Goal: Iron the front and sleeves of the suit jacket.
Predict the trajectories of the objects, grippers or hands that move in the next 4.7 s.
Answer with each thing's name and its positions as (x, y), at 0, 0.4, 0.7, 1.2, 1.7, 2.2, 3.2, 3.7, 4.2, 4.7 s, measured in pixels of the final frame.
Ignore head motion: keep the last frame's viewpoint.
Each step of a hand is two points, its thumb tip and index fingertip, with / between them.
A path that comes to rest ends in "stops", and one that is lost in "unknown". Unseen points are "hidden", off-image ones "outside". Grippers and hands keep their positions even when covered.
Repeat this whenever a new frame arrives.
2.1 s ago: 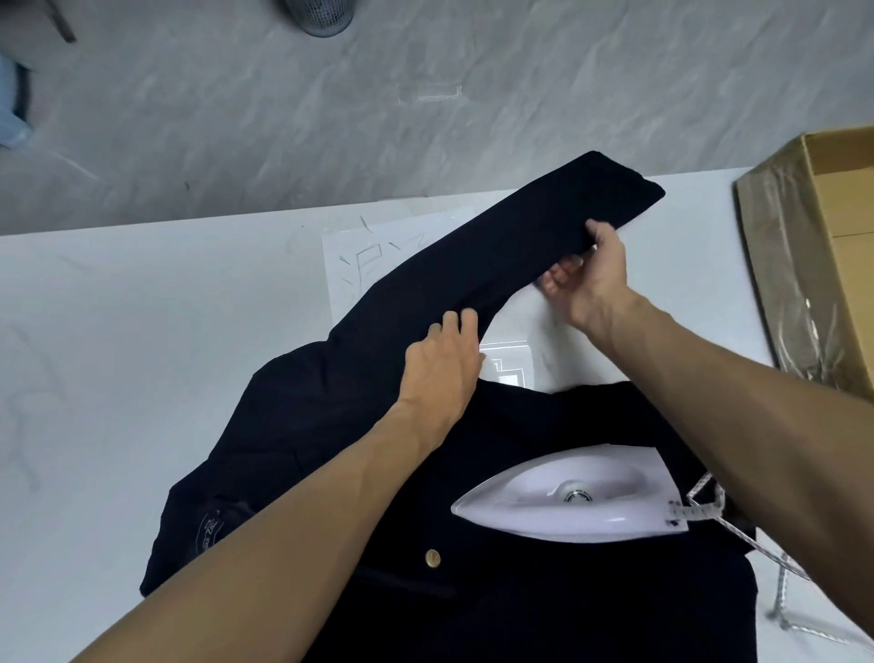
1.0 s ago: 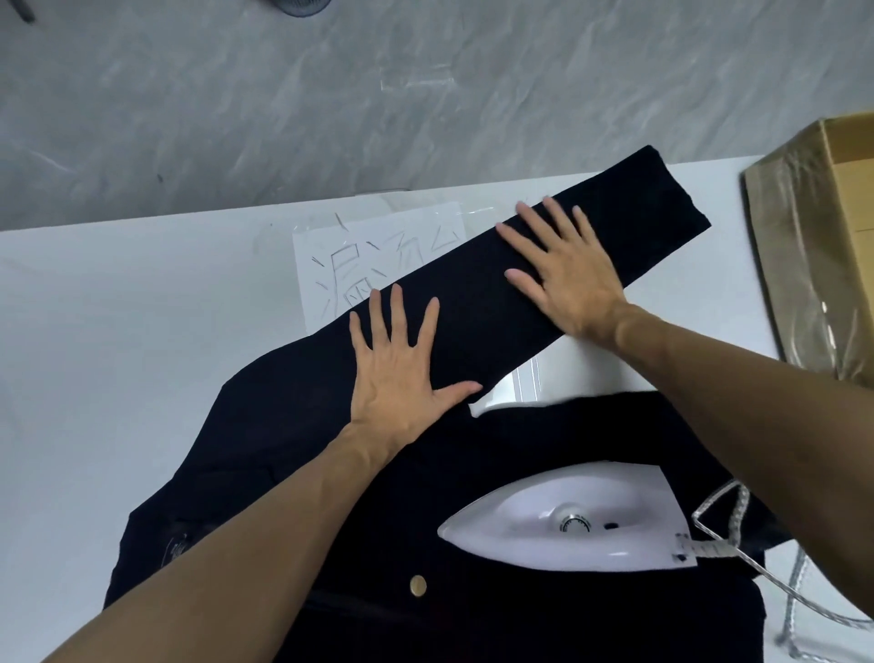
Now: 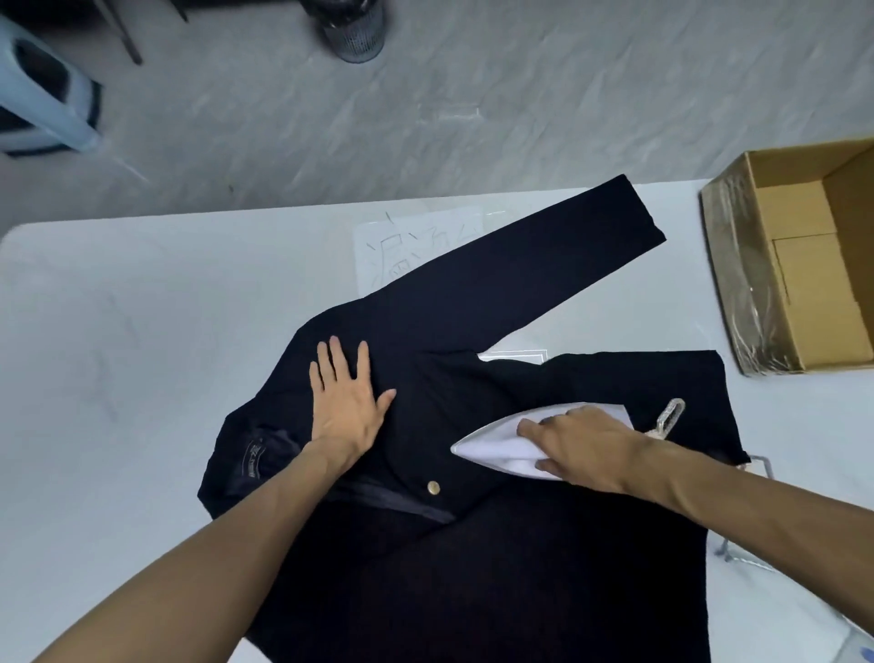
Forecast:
white electric iron: (549, 440) (455, 320) (408, 330) (388, 331) (404, 307) (394, 322) (422, 300) (425, 317) (418, 326) (452, 314)
left hand: (391, 381)/(357, 339) (366, 364)/(317, 338) (356, 370)/(318, 343) (328, 362)/(292, 343) (334, 358)/(296, 340) (327, 363)/(291, 343) (329, 363)/(292, 344) (328, 361)/(292, 344) (331, 362)/(295, 339) (370, 347)/(341, 326)
right hand: (527, 462)/(524, 430) (420, 304)/(443, 292) (372, 327)/(394, 311) (353, 321)/(379, 310) (371, 289)/(395, 281) (361, 306)/(385, 298) (385, 288)/(411, 279) (396, 304)/(418, 295) (391, 316)/(412, 305) (426, 296)/(448, 288)

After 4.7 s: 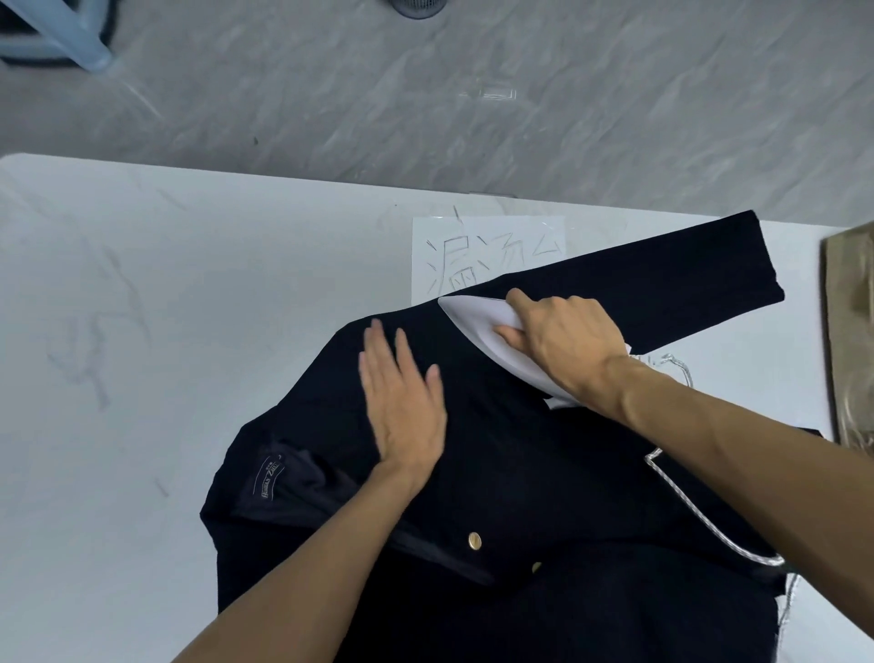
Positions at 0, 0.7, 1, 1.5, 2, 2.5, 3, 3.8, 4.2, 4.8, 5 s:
white electric iron: (527, 344) (529, 337) (551, 337) (530, 338) (598, 322) (573, 330) (599, 320) (610, 322) (688, 299) stops
left hand: (421, 366)/(390, 336) (441, 362)/(401, 334) (443, 363)/(403, 332) (467, 359)/(415, 327) (491, 345)/(465, 308) (510, 332)/(473, 299) (518, 333)/(480, 299) (520, 333)/(486, 296) (520, 334)/(498, 295) (601, 307)/(579, 267) (608, 308)/(587, 267)
right hand: (503, 321)/(530, 315) (515, 313)/(541, 313) (538, 321)/(568, 320) (517, 318)/(499, 274) (592, 290)/(583, 251) (570, 305)/(563, 267) (593, 294)/(586, 255) (605, 292)/(598, 255) (691, 263)/(690, 234) (693, 272)/(695, 234) (703, 282)/(699, 235)

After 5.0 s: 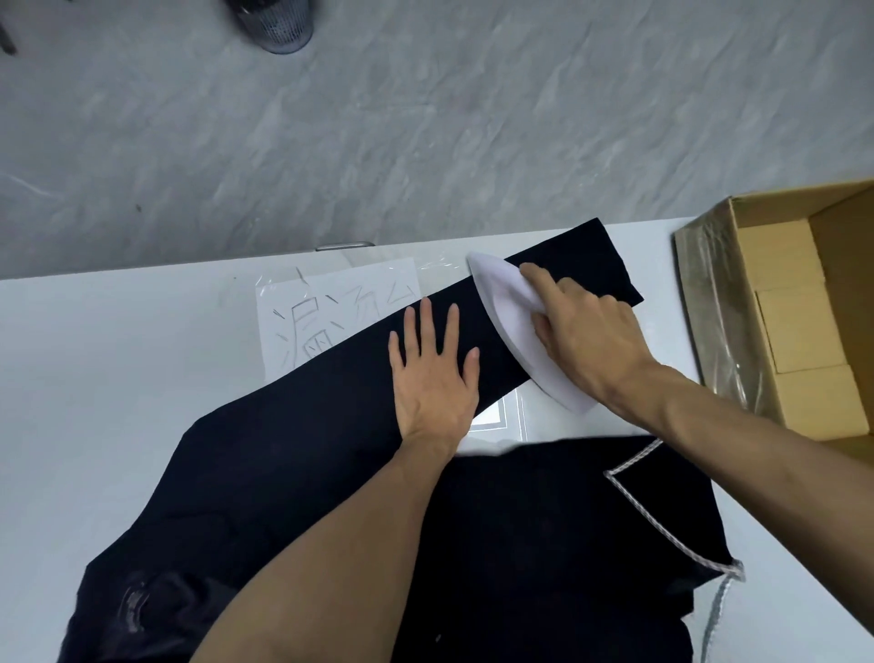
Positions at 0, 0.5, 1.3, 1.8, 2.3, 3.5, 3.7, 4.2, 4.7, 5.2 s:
white electric iron: (533, 329) (527, 325) (547, 300) (629, 267) (555, 305) (597, 285) (624, 272) (652, 302) outside outside
left hand: (467, 347)/(442, 306) (464, 346)/(435, 307) (465, 347)/(436, 306) (465, 346)/(436, 306) (466, 346)/(435, 305) (465, 347)/(435, 307) (465, 348)/(435, 308) (465, 347)/(438, 307) (600, 490)/(583, 448) (642, 550)/(609, 478)
right hand: (541, 312)/(527, 263) (533, 300)/(512, 254) (556, 273)/(536, 228) (629, 224)/(635, 186) (567, 283)/(542, 237) (613, 255)/(594, 207) (629, 239)/(623, 196) (663, 264)/(673, 293) outside outside

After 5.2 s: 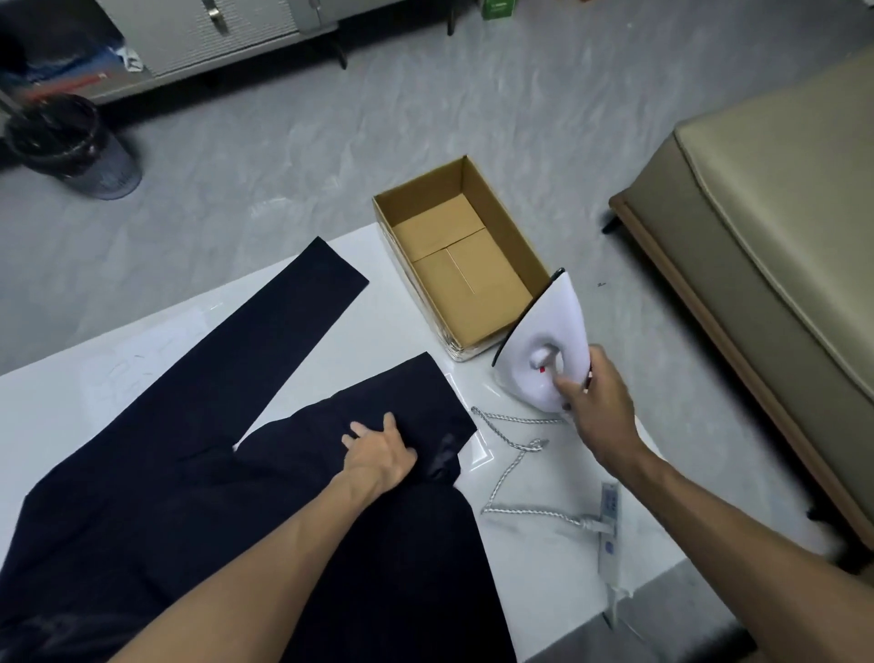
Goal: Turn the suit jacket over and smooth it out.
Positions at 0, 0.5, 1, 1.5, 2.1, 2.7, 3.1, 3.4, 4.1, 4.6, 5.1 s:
dark navy suit jacket: (253, 574) (253, 574) (253, 574) (253, 574) (253, 574) (291, 573) (268, 581) (189, 610) hidden hidden hidden
white electric iron: (545, 350) (560, 360) (567, 367) (565, 370) (499, 396) stops
left hand: (410, 448)/(383, 410) (410, 456)/(381, 413) (411, 460)/(382, 411) (408, 461)/(387, 417) (274, 454)/(280, 436) outside outside outside unknown
right hand: (558, 377)/(568, 368) (562, 393)/(571, 381) (565, 400)/(576, 392) (575, 400)/(601, 378) (348, 448)/(327, 451) (54, 515)/(21, 465) (43, 531)/(36, 506) outside unknown

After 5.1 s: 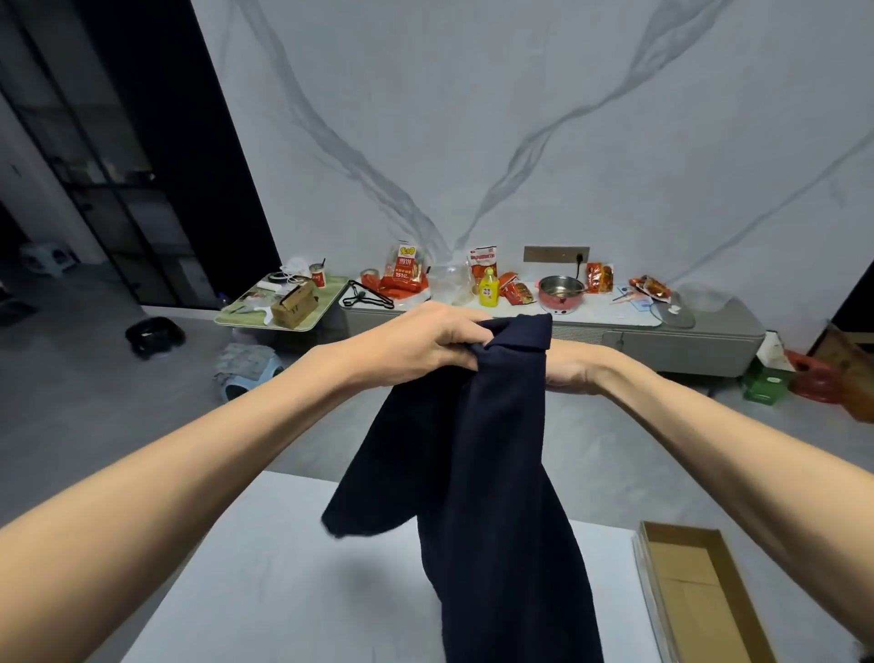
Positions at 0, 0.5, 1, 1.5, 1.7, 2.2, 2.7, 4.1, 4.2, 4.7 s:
dark navy suit jacket: (485, 478) (460, 474) (459, 490) (489, 581) (445, 629) outside outside outside outside (436, 655)
left hand: (478, 358)/(486, 359) (369, 314)/(365, 323) (375, 390)/(372, 397) (388, 527)/(398, 549) (347, 606)/(365, 607) outside/(272, 649) (385, 638)/(395, 628) (399, 618)/(409, 613) (401, 604)/(410, 600) (405, 550)/(411, 553)
right hand: (474, 370)/(457, 353) (501, 330)/(526, 321) (511, 359)/(522, 342) (459, 419)/(458, 405) (395, 482)/(391, 471) (369, 602)/(365, 577) outside (432, 662)/(448, 642) (433, 662)/(448, 644) (467, 581)/(478, 561)

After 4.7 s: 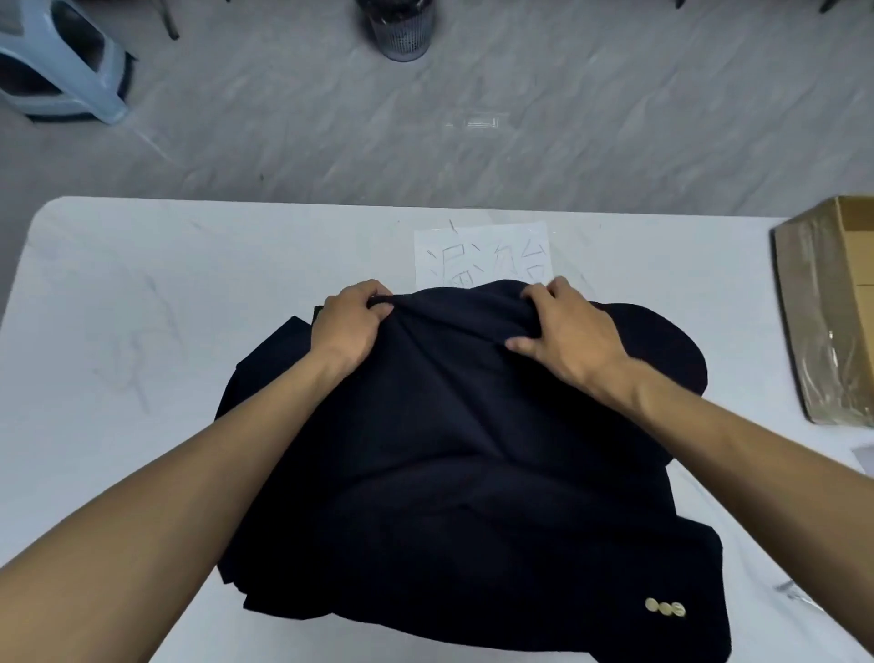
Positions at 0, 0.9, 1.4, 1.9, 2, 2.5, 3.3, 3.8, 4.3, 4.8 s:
dark navy suit jacket: (471, 465) (473, 473) (467, 449) (469, 458) (469, 456) (478, 459) (497, 436) (483, 446) (463, 474) (458, 442)
left hand: (383, 305)/(395, 309) (384, 355)/(384, 350) (321, 268)/(320, 284) (305, 278)/(307, 275) (316, 300)/(323, 268) (480, 347)/(480, 341) (459, 352)/(467, 321) (434, 554)/(433, 511) (349, 431)/(346, 416) (430, 277)/(394, 230)
right hand: (511, 341)/(527, 304) (551, 385)/(549, 362) (628, 282)/(617, 239) (572, 261)/(572, 276) (530, 372)/(538, 361) (604, 479)/(591, 433) (632, 385)/(625, 357) (505, 595)/(498, 529) (504, 411)/(499, 401) (526, 352)/(557, 339)

